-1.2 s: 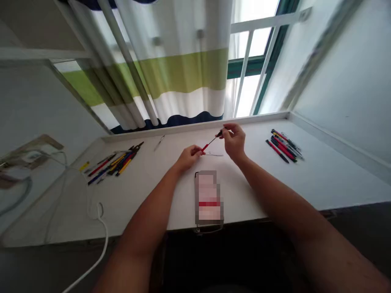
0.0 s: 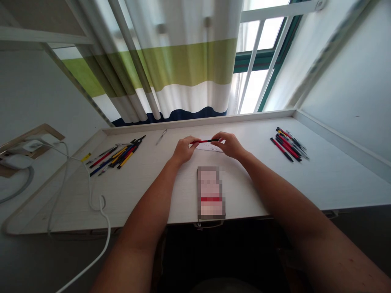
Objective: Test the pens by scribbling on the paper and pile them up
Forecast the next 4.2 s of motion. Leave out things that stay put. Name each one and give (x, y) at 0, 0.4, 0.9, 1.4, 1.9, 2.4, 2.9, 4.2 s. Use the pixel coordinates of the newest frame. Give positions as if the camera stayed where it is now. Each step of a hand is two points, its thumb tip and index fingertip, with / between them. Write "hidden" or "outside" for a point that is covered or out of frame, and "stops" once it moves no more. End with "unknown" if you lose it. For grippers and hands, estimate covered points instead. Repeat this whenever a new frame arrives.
red pen with black grip: (205, 141) (206, 143) (204, 143) (206, 142) (207, 145) (237, 135) (224, 138) (229, 136)
left hand: (199, 143)/(202, 141) (200, 144)/(203, 143) (198, 145)/(201, 144) (200, 143)/(203, 142) (204, 141)/(205, 145) (203, 147)/(205, 143) (204, 152)/(204, 150) (203, 149)/(202, 148)
right hand: (209, 142)/(211, 142) (211, 138)/(215, 148) (209, 143)/(212, 145) (210, 145)/(213, 148) (209, 147)/(208, 148) (219, 132)/(222, 140) (212, 141)/(216, 145) (224, 140)/(225, 124)

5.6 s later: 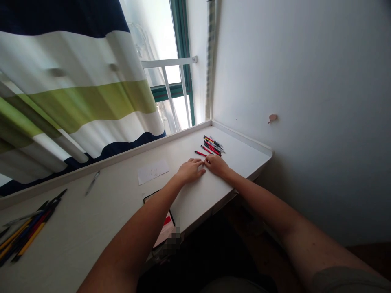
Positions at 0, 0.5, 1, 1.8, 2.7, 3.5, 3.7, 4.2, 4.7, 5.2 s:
yellow pen barrel: (28, 245) (28, 245) (28, 245) (110, 188) (149, 176) (150, 174) (151, 173) (152, 172) (160, 170) (168, 164)
black pen grip section: (55, 213) (55, 213) (55, 213) (111, 174) (146, 174) (145, 173) (146, 173) (145, 173) (141, 173) (132, 173)
left hand: (206, 170)/(207, 164) (153, 190)/(155, 180) (29, 256)/(30, 251) (110, 194)/(105, 190) (141, 169)/(146, 172) (144, 170)/(146, 173) (144, 170)/(146, 173) (143, 170)/(145, 173) (139, 168)/(142, 172) (132, 169)/(134, 172)
right hand: (205, 162)/(206, 164) (206, 158)/(205, 162) (59, 227)/(65, 226) (123, 183)/(133, 187) (145, 174)/(153, 180) (151, 174)/(158, 175) (152, 175)/(157, 177) (154, 171)/(160, 175) (156, 175)/(157, 173) (160, 168)/(159, 166)

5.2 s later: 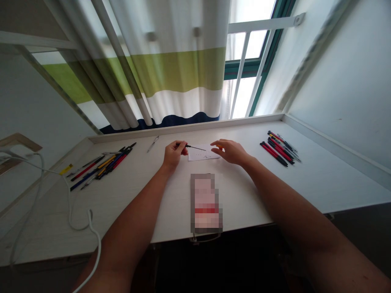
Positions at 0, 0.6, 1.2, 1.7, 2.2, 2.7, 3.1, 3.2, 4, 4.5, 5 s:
black pen grip section: (185, 146) (187, 148) (189, 157) (188, 158) (189, 157) (183, 158) stops
thin ink refill: (197, 148) (207, 151) (203, 151) (205, 149) (205, 150) (205, 153) stops
left hand: (188, 141)/(187, 145) (187, 148)/(187, 148) (194, 157)/(196, 154) (194, 158)/(197, 153) (193, 160)/(195, 157) (194, 154)/(196, 153) (190, 150)/(192, 152) (186, 147)/(189, 148) (168, 152)/(173, 147) stops
right hand: (211, 150)/(209, 147) (209, 153)/(209, 154) (212, 153)/(205, 154) (213, 147)/(207, 149) (214, 149)/(212, 152) (213, 151)/(211, 149) (214, 150)/(213, 151) (214, 148)/(212, 148) (229, 138)/(227, 144) (229, 138)/(227, 145) (237, 143)/(231, 141)

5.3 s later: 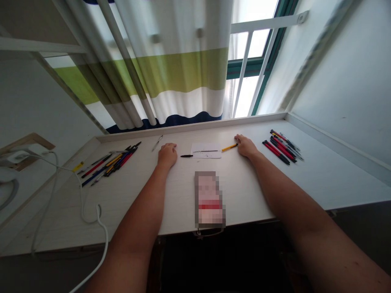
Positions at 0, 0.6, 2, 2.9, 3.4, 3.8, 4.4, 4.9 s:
thin ink refill: (206, 151) (206, 151) (206, 152) (204, 151) (202, 150) (193, 146) (197, 147) (199, 148)
left hand: (173, 150)/(176, 146) (173, 150)/(177, 146) (196, 152)/(197, 153) (200, 152)/(202, 152) (197, 151)/(199, 150) (191, 148)/(194, 148) (194, 150)/(197, 150) (196, 151)/(198, 151)
right hand: (238, 141)/(233, 139) (238, 141)/(233, 139) (212, 149)/(211, 153) (207, 149)/(206, 153) (209, 152)/(207, 151) (199, 161)/(197, 160) (219, 146)/(217, 147) (222, 150)/(220, 151)

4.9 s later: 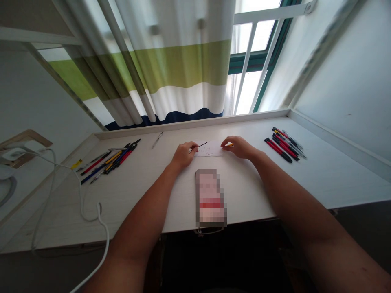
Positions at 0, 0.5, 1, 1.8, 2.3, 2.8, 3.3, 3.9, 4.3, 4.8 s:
yellow pen barrel: (229, 146) (227, 145) (222, 139) (224, 138) (222, 143) (221, 145) (219, 144) (222, 139) (222, 143) (221, 144)
black pen grip section: hidden hidden hidden hidden hidden hidden hidden (190, 151) (194, 141) (195, 141)
thin ink refill: (199, 146) (199, 146) (198, 146) (198, 146) (204, 145) (205, 145) (208, 140) (212, 136) (209, 141) (206, 142)
left hand: (196, 149)/(199, 149) (196, 149)/(199, 149) (196, 149)/(199, 148) (196, 148)/(198, 148) (198, 147)/(201, 147) (197, 146)/(200, 147) (201, 142)/(203, 131) (189, 151)/(189, 153) (192, 143)/(194, 141) (193, 144)/(195, 142)
right hand: (223, 147)/(221, 148) (222, 147)/(220, 148) (213, 138)/(215, 139) (214, 135)/(214, 137) (210, 145)/(211, 145) (209, 145)/(210, 147) (207, 141)/(209, 144) (211, 138)/(211, 139) (209, 142)/(211, 144) (210, 143)/(210, 145)

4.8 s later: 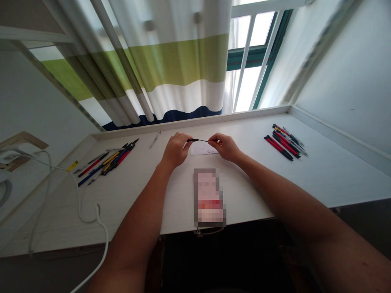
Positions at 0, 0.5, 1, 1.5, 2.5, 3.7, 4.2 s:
yellow pen barrel: (219, 143) (213, 145) (212, 144) (214, 143) (208, 144) stops
black pen grip section: (193, 140) (198, 145) stops
left hand: (191, 143)/(193, 141) (197, 146)/(200, 145) stops

